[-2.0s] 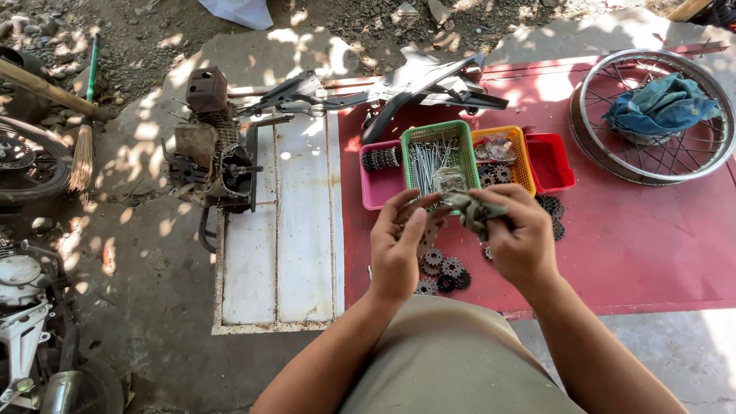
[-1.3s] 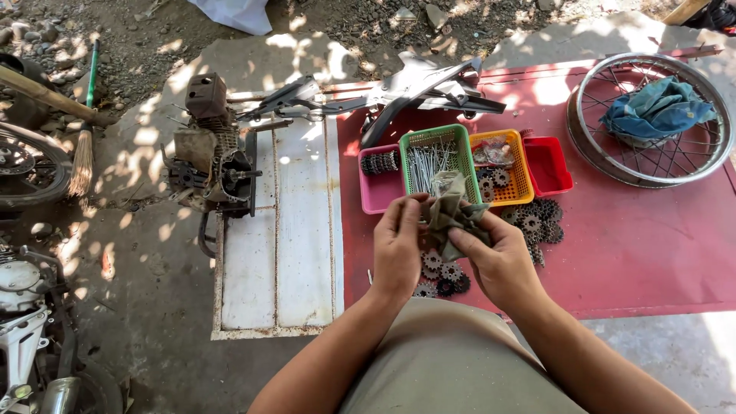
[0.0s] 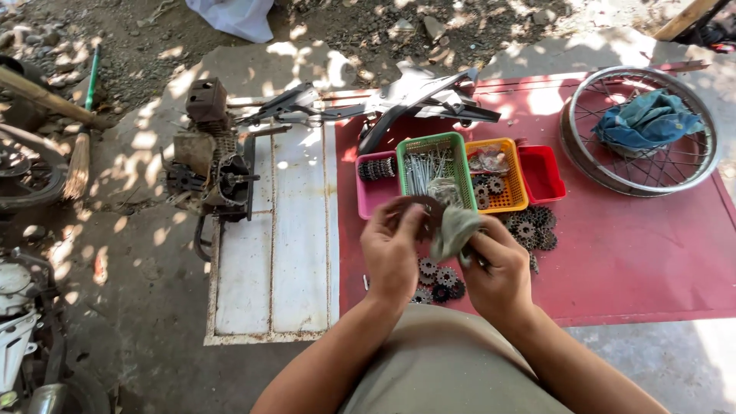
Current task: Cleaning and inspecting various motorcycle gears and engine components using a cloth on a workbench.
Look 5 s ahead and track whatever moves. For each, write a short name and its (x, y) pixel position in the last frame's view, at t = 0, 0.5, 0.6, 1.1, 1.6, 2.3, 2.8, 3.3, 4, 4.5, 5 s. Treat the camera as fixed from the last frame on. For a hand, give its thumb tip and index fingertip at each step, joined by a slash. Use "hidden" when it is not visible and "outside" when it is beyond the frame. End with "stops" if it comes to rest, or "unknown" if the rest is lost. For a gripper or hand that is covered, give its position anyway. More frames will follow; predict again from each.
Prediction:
olive green cloth rag: (455, 232) (465, 221) (458, 229) (447, 242) (445, 250) (452, 250) (481, 244) (494, 241) (468, 236) (451, 237) (463, 250)
rusty brown sprocket: (419, 219) (425, 222) (422, 223) (415, 238) (405, 244) (413, 257) (466, 268) (478, 242) (441, 266) (425, 266) (448, 274)
left hand: (418, 210)/(413, 199) (438, 227)/(425, 197) (433, 217)/(428, 200) (427, 224)/(430, 224) (424, 239)/(427, 240) (433, 245)/(432, 244) (488, 258)/(495, 251) (482, 245)/(479, 203) (460, 265)/(457, 263) (429, 274)/(425, 271) (441, 285)/(438, 281)
right hand: (455, 242)/(447, 242) (472, 230)/(460, 223) (461, 241)/(451, 238) (446, 253)/(437, 235) (452, 253)/(438, 257) (460, 248)/(444, 254) (487, 243)/(474, 256) (498, 252)/(484, 234) (468, 240)/(460, 243) (450, 229)/(440, 231) (464, 244)/(448, 244)

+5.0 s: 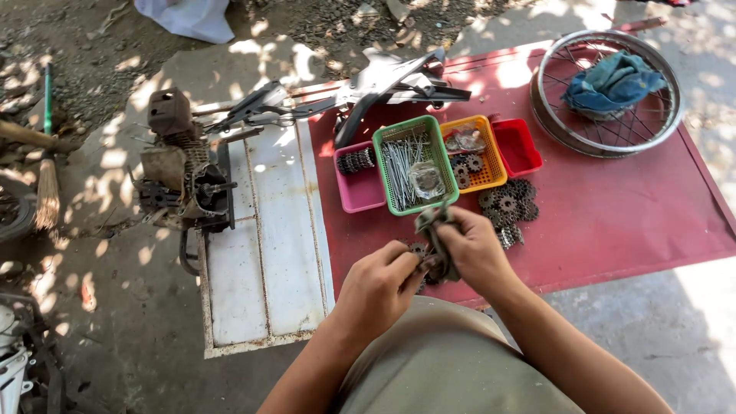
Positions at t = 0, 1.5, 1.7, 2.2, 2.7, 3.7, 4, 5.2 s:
olive green cloth rag: (437, 236) (388, 246) (394, 249) (385, 254) (389, 268) (392, 261) (429, 236) (431, 248)
rusty brown sprocket: (423, 262) hidden (370, 232) (367, 238) (381, 246) (377, 258) (388, 253) (410, 267)
left hand: (418, 273)/(414, 271) (377, 230)/(385, 219) (380, 233)/(372, 213) (378, 242)/(369, 220) (358, 251)/(383, 231) (357, 253)/(379, 236) (399, 253)/(395, 232) (407, 274)/(407, 268)
right hand: (437, 230)/(422, 232) (391, 280)/(388, 270) (406, 281)/(401, 231) (396, 296)/(373, 247) (402, 276)/(383, 256) (399, 264)/(388, 250) (431, 239)/(422, 226) (426, 245)/(419, 251)

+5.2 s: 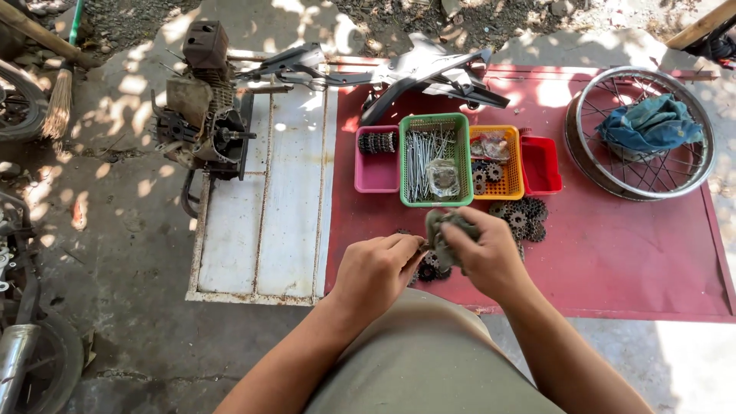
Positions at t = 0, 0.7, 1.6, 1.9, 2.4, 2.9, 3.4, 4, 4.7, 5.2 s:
olive green cloth rag: (446, 235) (467, 245) (441, 248) (454, 246) (453, 260) (467, 244) (445, 258) (436, 256) (452, 261) (454, 251)
rusty brown sprocket: (422, 248) (428, 255) (414, 237) (409, 232) (407, 248) (426, 244) (416, 253) hidden hidden hidden
left hand: (417, 255)/(419, 249) (428, 263)/(428, 250) (415, 251)/(420, 246) (434, 243)/(431, 219) (426, 263)/(436, 244) (424, 254)/(431, 245) (412, 258)/(418, 249) (409, 262)/(406, 262) (418, 271)/(410, 264) (420, 270)/(414, 267)
right hand: (442, 230)/(433, 235) (465, 236)/(452, 235) (435, 240)/(437, 238) (461, 221)/(440, 235) (448, 253)/(443, 242) (465, 229)/(452, 234) (440, 251)/(435, 243) (428, 246)/(424, 247) (448, 242)/(439, 239) (450, 237)/(438, 228)

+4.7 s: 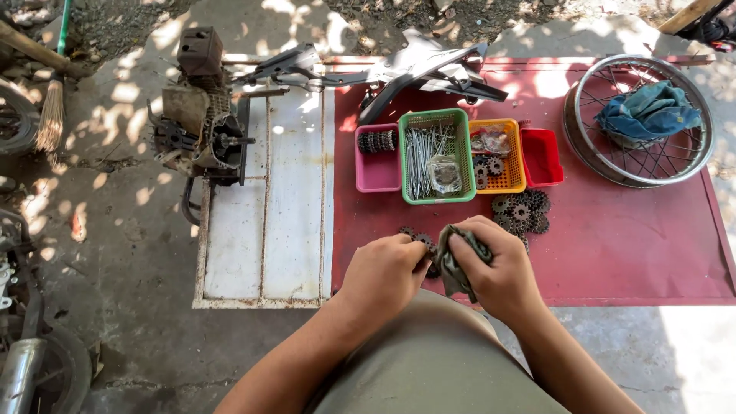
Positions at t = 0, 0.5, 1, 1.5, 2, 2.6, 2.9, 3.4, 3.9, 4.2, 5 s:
olive green cloth rag: (458, 260) (458, 250) (443, 271) (408, 219) (400, 173) (388, 182) (385, 181) (418, 205) (419, 250) (410, 255) (405, 250)
rusty brown sprocket: hidden hidden (405, 224) (391, 152) (390, 123) (378, 125) (375, 122) (371, 104) stops
brownish steel sprocket: hidden hidden hidden hidden hidden (396, 108) (396, 108) (396, 108) (396, 108) (407, 108) (408, 90)
small dark steel sprocket: hidden hidden hidden hidden (391, 240) (391, 240) (391, 240) (391, 240) (391, 240) (391, 240) (369, 211)
left hand: (423, 271)/(414, 265) (425, 270)/(419, 268) (408, 246)/(412, 231) (399, 202)/(398, 200) (395, 160)/(390, 156) (382, 166)/(378, 173) (378, 166)/(374, 172) (379, 176)/(374, 173) (399, 245)/(392, 241) (393, 244)/(387, 244) (374, 221)/(369, 222)
right hand: (452, 241)/(443, 238) (454, 236)/(441, 227) (429, 254)/(423, 249) (400, 215)/(403, 212) (394, 168)/(397, 167) (387, 176)/(383, 172) (386, 169)/(386, 164) (413, 206)/(408, 201) (414, 246)/(411, 244) (404, 243)/(407, 241) (399, 238)/(401, 236)

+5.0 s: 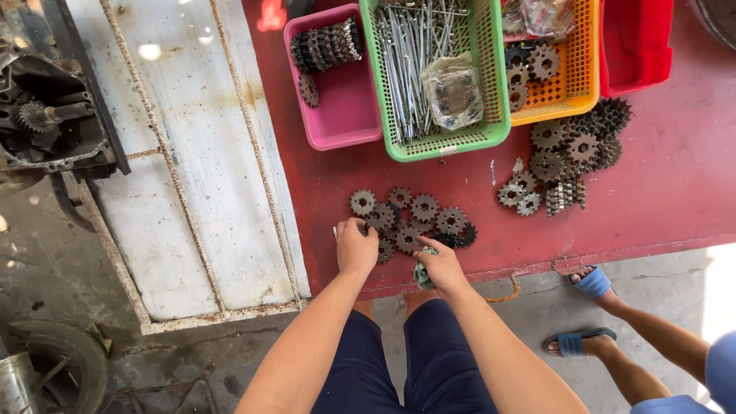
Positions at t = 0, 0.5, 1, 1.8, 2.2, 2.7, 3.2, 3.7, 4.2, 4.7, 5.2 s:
olive green cloth rag: (423, 270) (412, 264) (423, 243) outside outside hidden outside outside outside outside outside
brownish steel sprocket: (408, 239) (405, 212) (401, 228) hidden hidden hidden hidden hidden hidden hidden hidden
left hand: (371, 233)/(365, 227) (366, 222)/(373, 202) (397, 241)/(383, 217) (414, 368)/(455, 335) outside unknown
right hand: (414, 252)/(417, 237) (400, 248)/(402, 234) (428, 226)/(432, 225) outside/(552, 413) outside outside outside outside outside outside outside

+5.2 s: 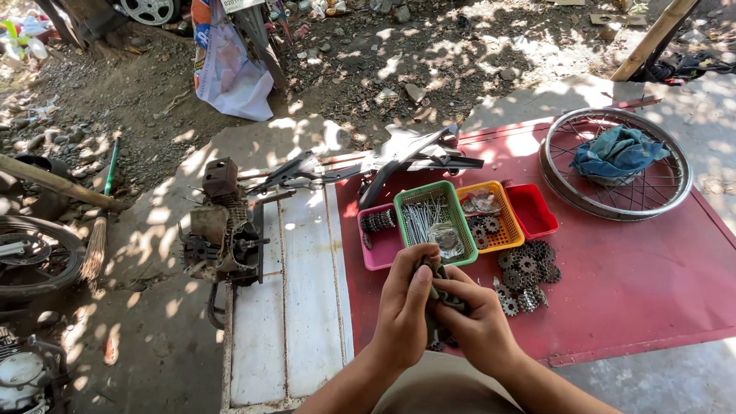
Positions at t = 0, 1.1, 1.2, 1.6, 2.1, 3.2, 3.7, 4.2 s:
olive green cloth rag: (444, 304) (448, 311) (448, 312) (442, 307) (450, 308) (408, 266) (441, 261) (422, 280)
brownish steel sprocket: (430, 269) (431, 272) (428, 274) (424, 269) (418, 280) (393, 267) (396, 273) (400, 278)
left hand: (425, 272)/(438, 250) (430, 292)/(420, 259) (428, 301)/(424, 259) (424, 293)/(413, 251) (424, 311)/(419, 253) (366, 256)/(395, 238) (415, 278)/(409, 258) (406, 297)/(408, 278)
right hand: (431, 309)/(419, 290) (447, 296)/(430, 281) (447, 294)/(430, 275) (442, 293)/(426, 274) (447, 291)/(425, 278) (409, 283)/(399, 269) (442, 268)/(431, 255) (418, 285)/(421, 278)

